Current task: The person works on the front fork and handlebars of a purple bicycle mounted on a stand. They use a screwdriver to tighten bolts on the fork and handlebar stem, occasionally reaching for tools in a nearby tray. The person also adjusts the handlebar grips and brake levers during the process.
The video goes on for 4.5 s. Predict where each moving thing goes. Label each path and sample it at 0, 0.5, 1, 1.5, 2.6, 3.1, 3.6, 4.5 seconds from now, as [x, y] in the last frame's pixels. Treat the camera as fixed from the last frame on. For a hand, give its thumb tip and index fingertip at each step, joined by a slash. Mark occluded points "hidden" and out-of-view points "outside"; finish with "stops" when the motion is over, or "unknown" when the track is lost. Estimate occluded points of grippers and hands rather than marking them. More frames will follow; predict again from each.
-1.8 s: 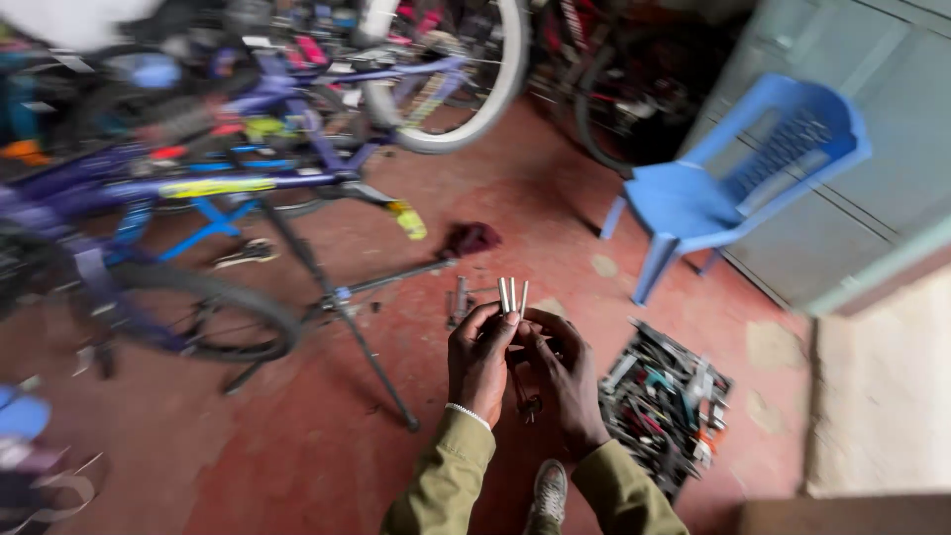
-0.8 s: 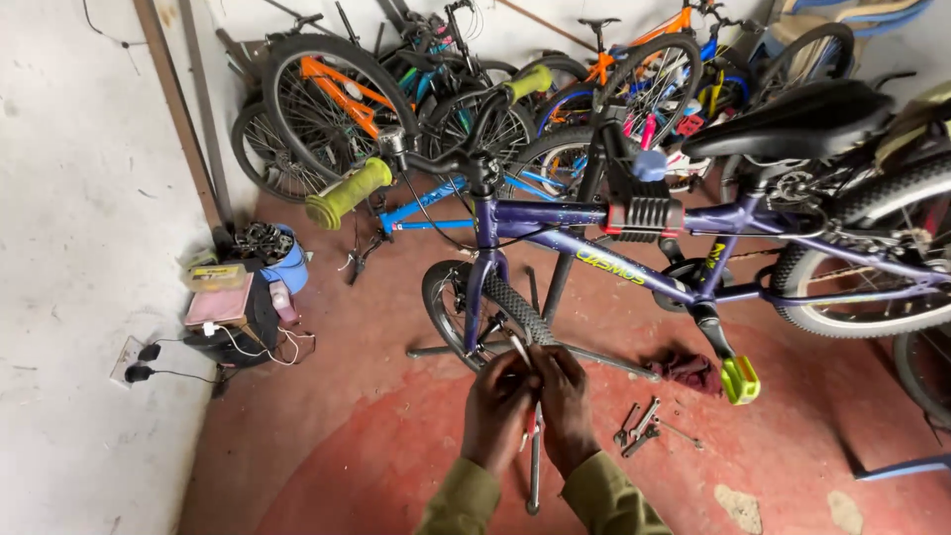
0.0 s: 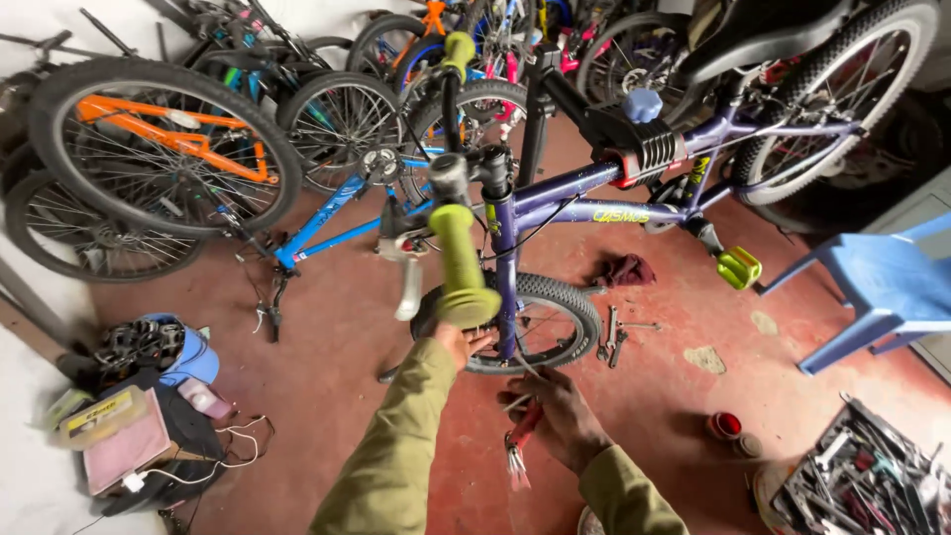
red folding hex key multi-tool: [525, 424] [516, 413] [509, 398] [504, 401] [544, 378] [558, 377] [539, 385] [539, 391]
left hand: [469, 308]/[473, 303] [485, 299]/[491, 307] [495, 308]/[495, 312] [495, 304]/[491, 315] [497, 310]/[495, 317] [496, 306]/[499, 305] [492, 310]/[493, 312] [500, 313]/[505, 310]
right hand: [514, 383]/[521, 381] [522, 362]/[507, 372] [515, 331]/[505, 357] [513, 332]/[504, 358] [504, 347]/[518, 342] [514, 353]/[522, 345] [510, 341]/[518, 351] [523, 325]/[533, 340]

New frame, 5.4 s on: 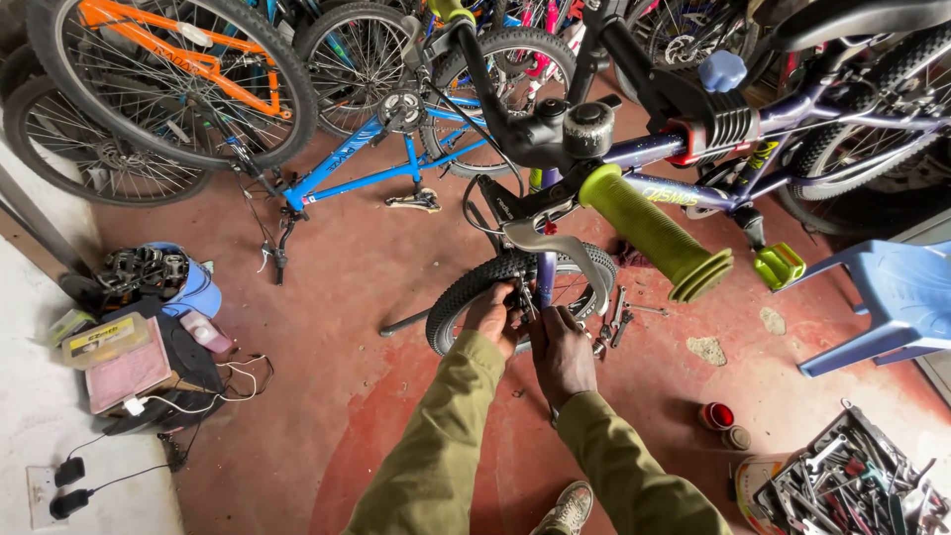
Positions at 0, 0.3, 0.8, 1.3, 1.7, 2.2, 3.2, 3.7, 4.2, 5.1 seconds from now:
red folding hex key multi-tool: [556, 345] [572, 323] [555, 328] [563, 347] [578, 329] [595, 376] [591, 376] [548, 368] [544, 357] [596, 351]
left hand: [512, 287]/[514, 289] [513, 284]/[514, 286] [510, 290]/[514, 292] [510, 297]/[513, 296] [477, 309]/[465, 303] [531, 354]/[544, 353] [550, 254]/[559, 272] [544, 268]/[551, 274] [534, 280]/[545, 284] [545, 252]/[544, 276]
right hand: [534, 318]/[541, 327] [535, 321]/[543, 323] [537, 309]/[546, 330] [547, 304]/[544, 333] [565, 304]/[559, 335] [552, 361]/[584, 386] [608, 329]/[589, 341] [564, 320]/[543, 334] [581, 301]/[580, 309] [569, 299]/[570, 316]

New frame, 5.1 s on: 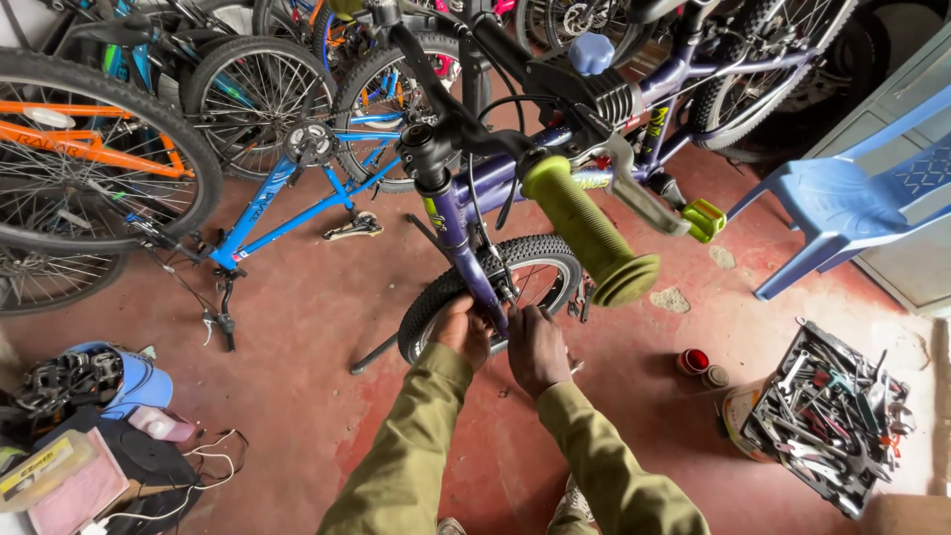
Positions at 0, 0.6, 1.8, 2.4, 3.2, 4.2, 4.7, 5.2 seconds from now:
red folding hex key multi-tool: [550, 357] hidden [534, 376] [567, 365] [526, 329] [513, 404] [570, 365] [577, 344]
left hand: [478, 266]/[483, 291] [473, 294]/[474, 305] [474, 297]/[475, 297] [477, 293]/[477, 296] [481, 283]/[485, 283] [464, 304]/[471, 301] [469, 297]/[476, 296] [476, 280]/[487, 276]
right hand: [511, 312]/[517, 327] [514, 324]/[520, 329] [515, 300]/[521, 310] [512, 325]/[524, 332] [513, 302]/[515, 326] [505, 323]/[494, 350] [509, 320]/[521, 330] [513, 335]/[509, 303]

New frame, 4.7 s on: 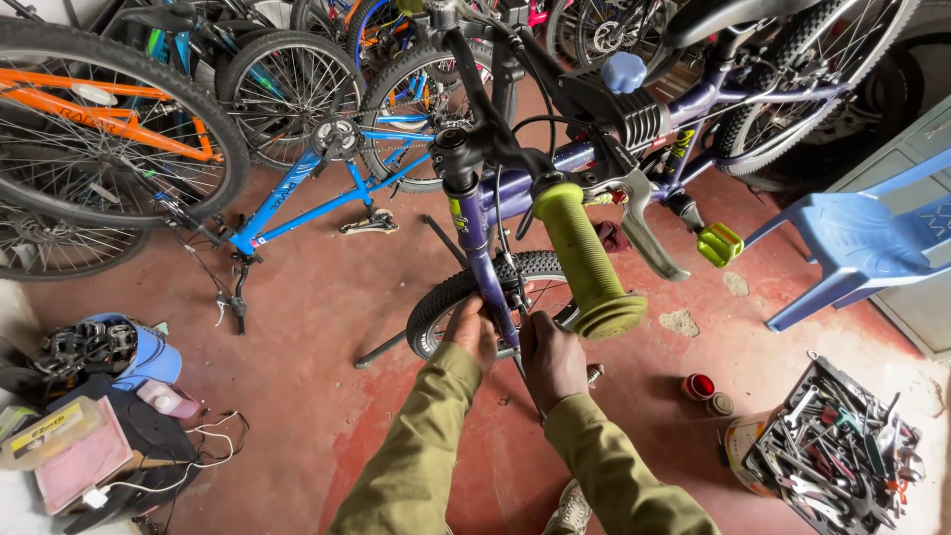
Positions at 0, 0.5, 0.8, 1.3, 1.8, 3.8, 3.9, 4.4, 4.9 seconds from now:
red folding hex key multi-tool: [580, 372] [587, 351] [572, 376] [521, 359] hidden hidden hidden [570, 407] [569, 427]
purple bicycle with green grips: [502, 198] [501, 197] [500, 199] [498, 195] [503, 187] [490, 217] [491, 216] [493, 208] [498, 205]
left hand: [483, 298]/[489, 298] [493, 280]/[503, 278] [482, 285]/[491, 290] [477, 293]/[488, 293] [461, 281]/[473, 284] [259, 248]/[248, 158] [254, 234]/[250, 161] [258, 244]/[253, 179] [256, 251]/[252, 168]
right hand: [522, 322]/[533, 333] [525, 337]/[524, 305] [509, 327]/[518, 322] [512, 300]/[513, 333] [508, 343]/[512, 353] unknown

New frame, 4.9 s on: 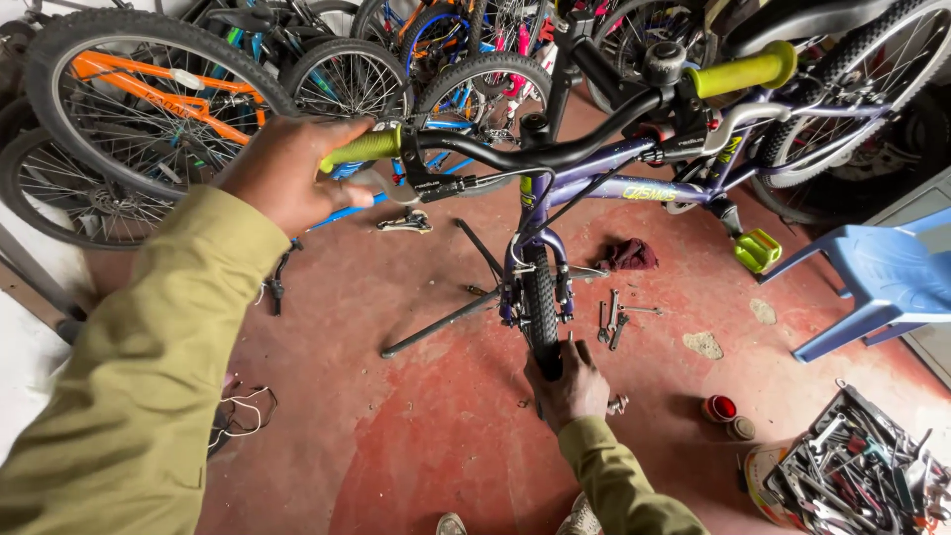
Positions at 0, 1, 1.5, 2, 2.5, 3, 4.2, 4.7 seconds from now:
red folding hex key multi-tool: [609, 403] hidden hidden hidden [611, 383] [606, 393] outside outside
purple bicycle with green grips: [568, 184] [568, 190] [567, 186] [568, 186] [564, 186] [565, 185] [521, 162] [521, 162]
left hand: [368, 198]/[374, 127] [372, 227]/[366, 101] [368, 223]/[370, 102] [371, 175]/[373, 122] [367, 186]/[375, 120] [374, 191]/[375, 105] outside outside
right hand: [523, 359]/[553, 352] [582, 498]/[586, 494] unknown

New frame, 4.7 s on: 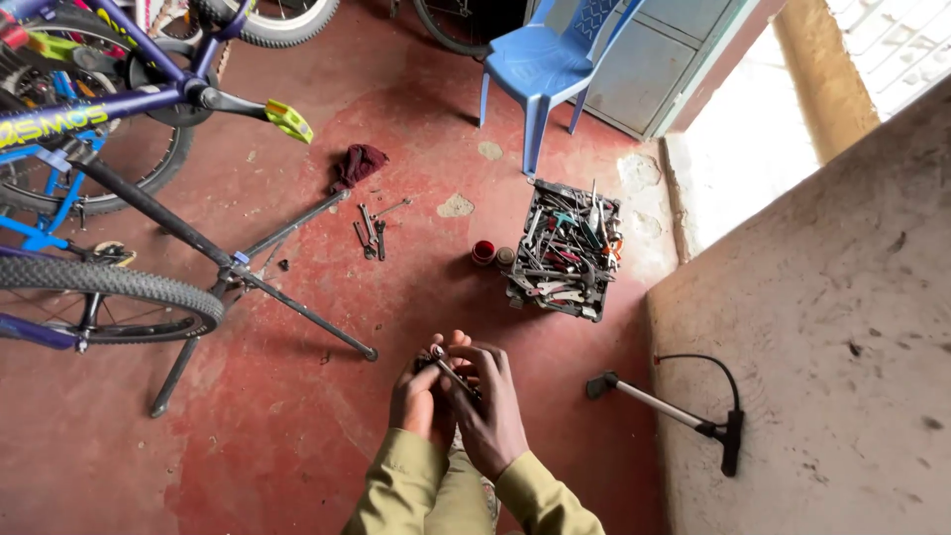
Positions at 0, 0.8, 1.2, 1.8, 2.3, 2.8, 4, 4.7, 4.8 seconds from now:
red folding hex key multi-tool: [450, 372] [539, 232] [594, 241] [583, 269] [509, 315] [336, 452] outside outside outside
left hand: [447, 362]/[441, 335] [540, 216]/[534, 211] [579, 222]/[577, 222] [556, 245]/[547, 246] [489, 304]/[485, 297] [318, 441]/[311, 430] outside outside outside
right hand: [447, 375]/[446, 357] [541, 233]/[547, 252] [610, 225]/[602, 233] [594, 239]/[581, 254] [492, 288]/[505, 294] [328, 413]/[339, 425] outside outside outside

